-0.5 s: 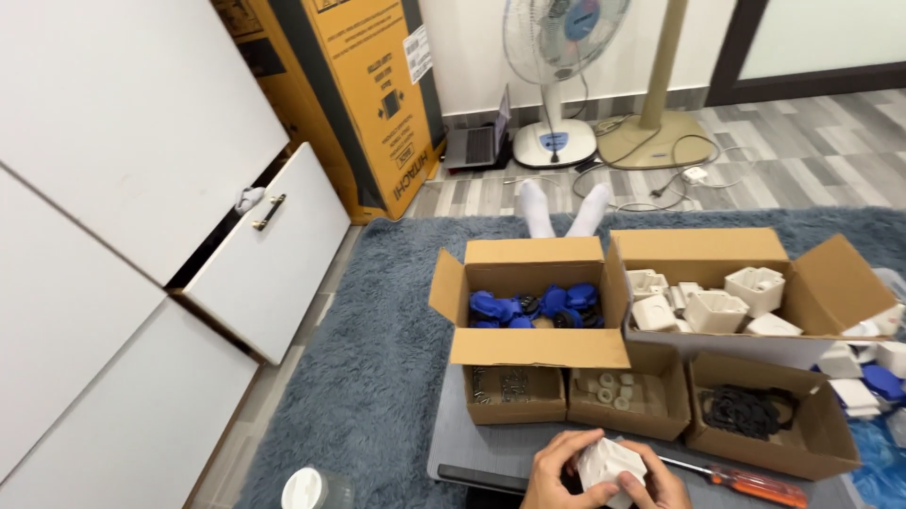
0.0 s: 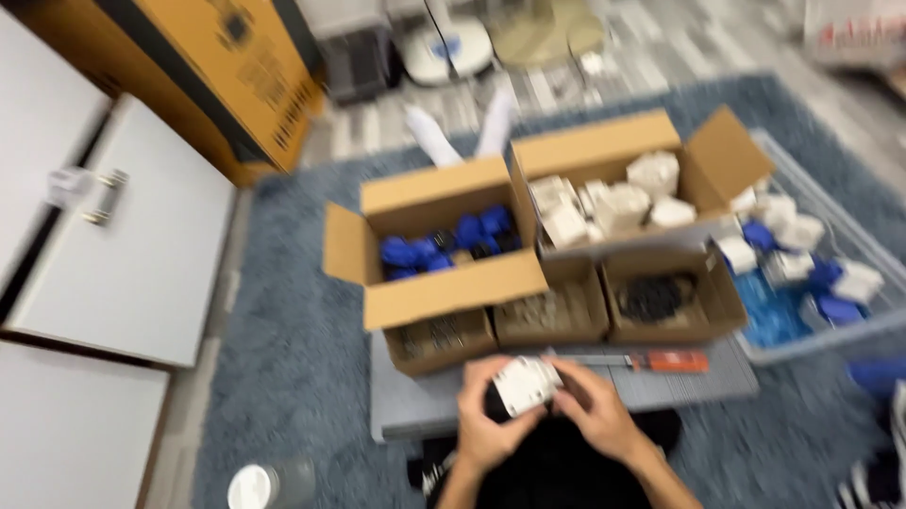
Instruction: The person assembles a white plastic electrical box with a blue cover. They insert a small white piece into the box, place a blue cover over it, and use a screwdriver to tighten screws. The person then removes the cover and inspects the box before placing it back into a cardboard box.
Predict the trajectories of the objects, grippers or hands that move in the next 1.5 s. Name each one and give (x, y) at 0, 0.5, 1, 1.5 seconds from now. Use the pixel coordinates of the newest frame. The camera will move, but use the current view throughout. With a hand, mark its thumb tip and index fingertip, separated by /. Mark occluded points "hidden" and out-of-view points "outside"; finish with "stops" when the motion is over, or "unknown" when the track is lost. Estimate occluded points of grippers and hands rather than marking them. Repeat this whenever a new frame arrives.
white plastic electrical box: (524, 386) (504, 385) (513, 383) (509, 377)
left hand: (539, 405)/(512, 368) (519, 399)/(495, 364) (526, 397)/(503, 360) (516, 388)/(496, 356)
right hand: (555, 395)/(547, 362) (564, 390)/(564, 378) (548, 392)/(549, 383) (546, 389)/(538, 380)

